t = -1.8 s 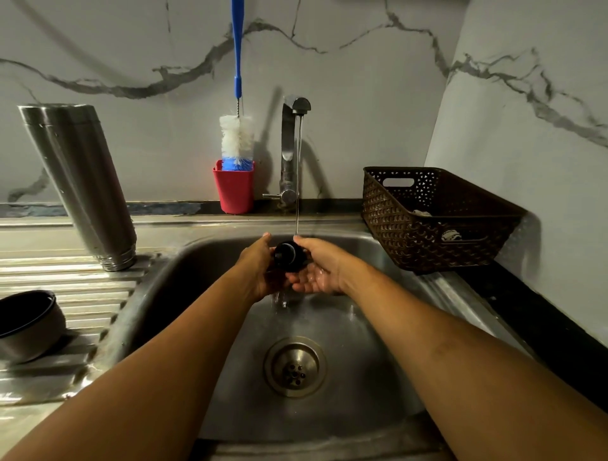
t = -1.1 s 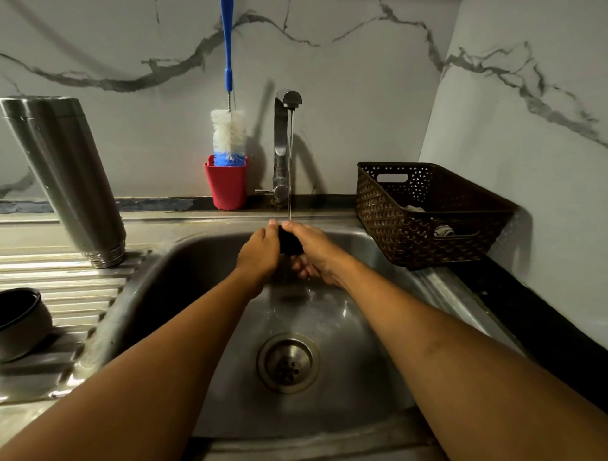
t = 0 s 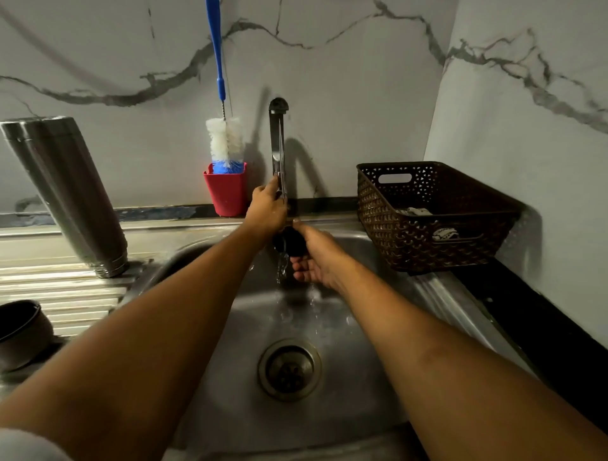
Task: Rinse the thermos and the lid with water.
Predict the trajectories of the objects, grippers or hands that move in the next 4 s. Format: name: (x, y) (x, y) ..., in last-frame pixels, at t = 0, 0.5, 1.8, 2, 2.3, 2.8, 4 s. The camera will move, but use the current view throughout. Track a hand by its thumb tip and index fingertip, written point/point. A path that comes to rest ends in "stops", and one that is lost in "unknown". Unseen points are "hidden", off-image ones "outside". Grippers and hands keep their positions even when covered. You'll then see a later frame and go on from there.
black thermos stopper: (292, 242) (255, 245) (59, 287) stops
steel cup lid: (21, 334) (21, 334) (21, 334) (16, 331) (76, 281) (284, 243) (291, 246)
left hand: (283, 196)/(284, 177) (235, 235)/(248, 232) outside/(5, 270) outside outside/(41, 260) (265, 212)/(266, 226) (277, 233)/(297, 247)
right hand: (296, 221)/(287, 242) (243, 242)/(251, 228) (17, 250)/(68, 269) outside/(14, 313) (22, 296)/(59, 266) (268, 242)/(286, 232) (279, 238)/(287, 252)

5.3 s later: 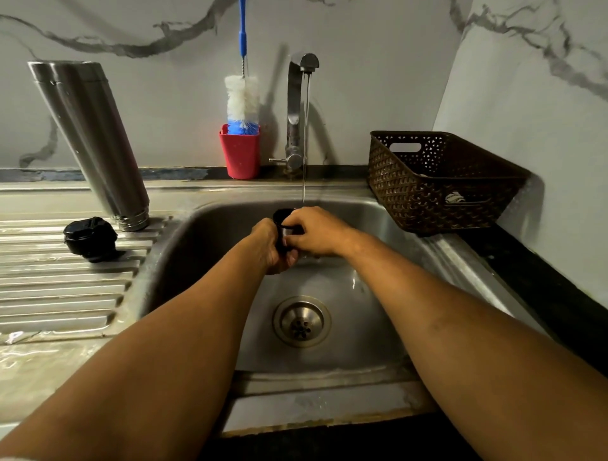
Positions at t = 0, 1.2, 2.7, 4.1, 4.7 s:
left hand: (277, 231)/(297, 238) (283, 206)/(312, 217) (293, 206)/(308, 226) (285, 210)/(305, 227) (288, 211)/(305, 226)
right hand: (284, 241)/(285, 243) (292, 220)/(294, 231) (306, 221)/(302, 222) (301, 222)/(300, 227) (306, 234)/(298, 241)

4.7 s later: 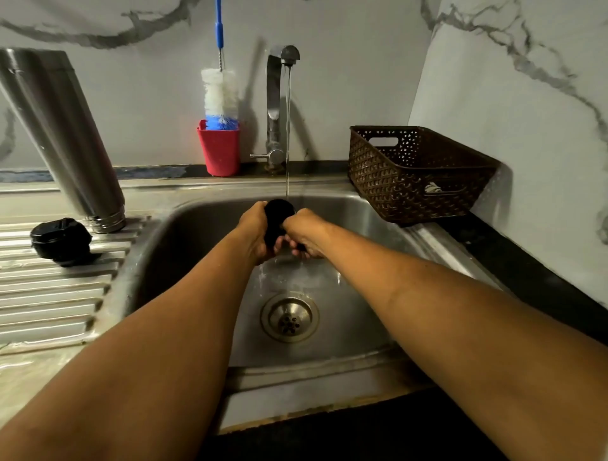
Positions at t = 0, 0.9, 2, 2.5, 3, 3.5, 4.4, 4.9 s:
steel cup lid: (277, 219) (274, 220) (283, 208) (290, 212) (295, 207) (282, 207) (297, 207) (287, 198)
left hand: (272, 207)/(289, 221) (269, 219)/(288, 226) (267, 201)/(293, 222) (282, 196)/(286, 209) (287, 183)/(298, 197) (273, 186)/(286, 195) (286, 185)/(294, 198) (274, 183)/(287, 189)
right hand: (291, 229)/(284, 235) (275, 238)/(271, 234) (278, 221)/(283, 226) (294, 191)/(291, 203) (298, 190)/(290, 216) (281, 184)/(274, 194) (296, 189)/(289, 210) (284, 177)/(279, 192)

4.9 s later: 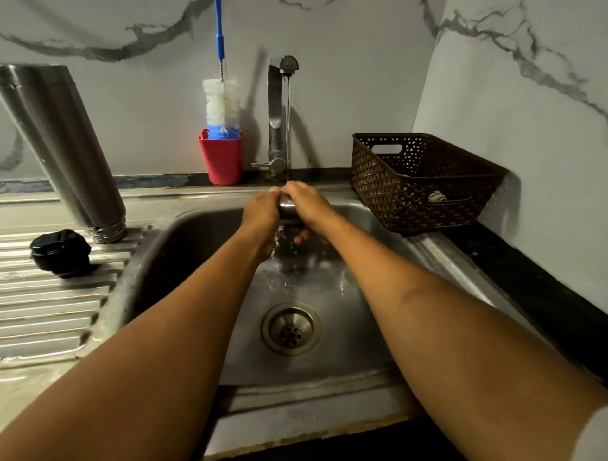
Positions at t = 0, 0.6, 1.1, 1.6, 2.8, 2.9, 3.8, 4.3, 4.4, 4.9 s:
steel cup lid: (288, 207) (279, 206) (274, 205) (274, 214) (294, 202) (293, 202) (270, 205) (241, 231) (222, 240) (11, 317)
left hand: (274, 192)/(288, 198) (269, 188)/(284, 195) (263, 200)/(278, 199) (264, 209)/(284, 214) (257, 154)/(271, 166) (252, 149)/(270, 163) (246, 196)/(260, 202) (207, 246)/(233, 235) (199, 254)/(222, 250) outside
right hand: (284, 187)/(280, 201) (276, 183)/(270, 190) (257, 194)/(266, 191) (263, 201)/(267, 197) (296, 185)/(278, 199) (297, 184)/(277, 202) (258, 200)/(262, 185) (226, 252)/(237, 220) (208, 250)/(221, 227) (15, 302)/(0, 280)

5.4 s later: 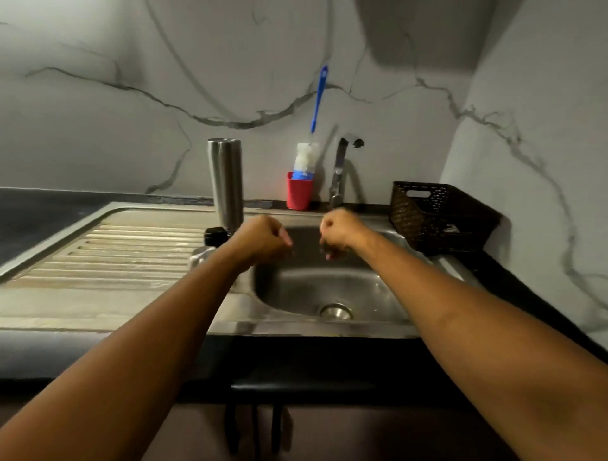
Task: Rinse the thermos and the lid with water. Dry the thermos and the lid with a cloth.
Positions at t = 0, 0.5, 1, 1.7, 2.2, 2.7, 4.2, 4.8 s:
steel thermos bottle: (226, 185) (226, 185) (226, 185) (226, 185) (226, 185) (227, 187) (329, 224) (326, 245)
checked cloth: (451, 229) (438, 223) (425, 218) (472, 146) (315, 207) (297, 190) (342, 183) (334, 216)
left hand: (290, 256)/(292, 248) (394, 220)/(407, 207) (410, 202)/(413, 204) (415, 178)/(422, 181) (317, 186)/(313, 189) (244, 158)/(231, 153) (335, 186)/(349, 201) (331, 209)/(353, 224)
right hand: (322, 243)/(317, 239) (410, 209)/(402, 201) (423, 227)/(426, 227) (469, 143)/(468, 145) (359, 179)/(363, 192) (287, 175)/(289, 183) (328, 182)/(334, 154) (331, 213)/(325, 190)

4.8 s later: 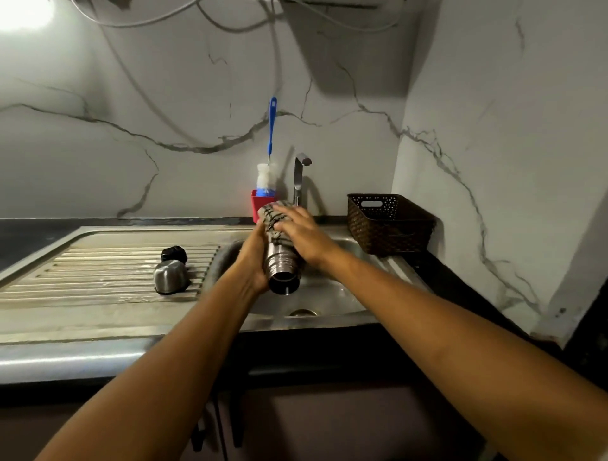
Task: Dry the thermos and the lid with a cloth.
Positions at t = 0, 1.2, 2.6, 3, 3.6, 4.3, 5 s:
steel thermos bottle: (281, 252) (284, 240) (281, 235) (301, 231) (289, 223) (307, 236) (306, 237)
checked cloth: (276, 223) (282, 227) (278, 202) (286, 205) (298, 209) (321, 205) (321, 212)
left hand: (276, 218)/(297, 230) (278, 218)/(295, 222) (280, 214)/(291, 219) (288, 237)/(287, 223) (300, 223)/(298, 220) (303, 253)/(294, 225) (300, 249)/(295, 220)
right hand: (277, 222)/(272, 202) (282, 223)/(278, 208) (281, 200)/(274, 194) (302, 212)/(292, 215) (297, 209)/(302, 190) (302, 211)/(309, 216) (301, 215)/(310, 218)

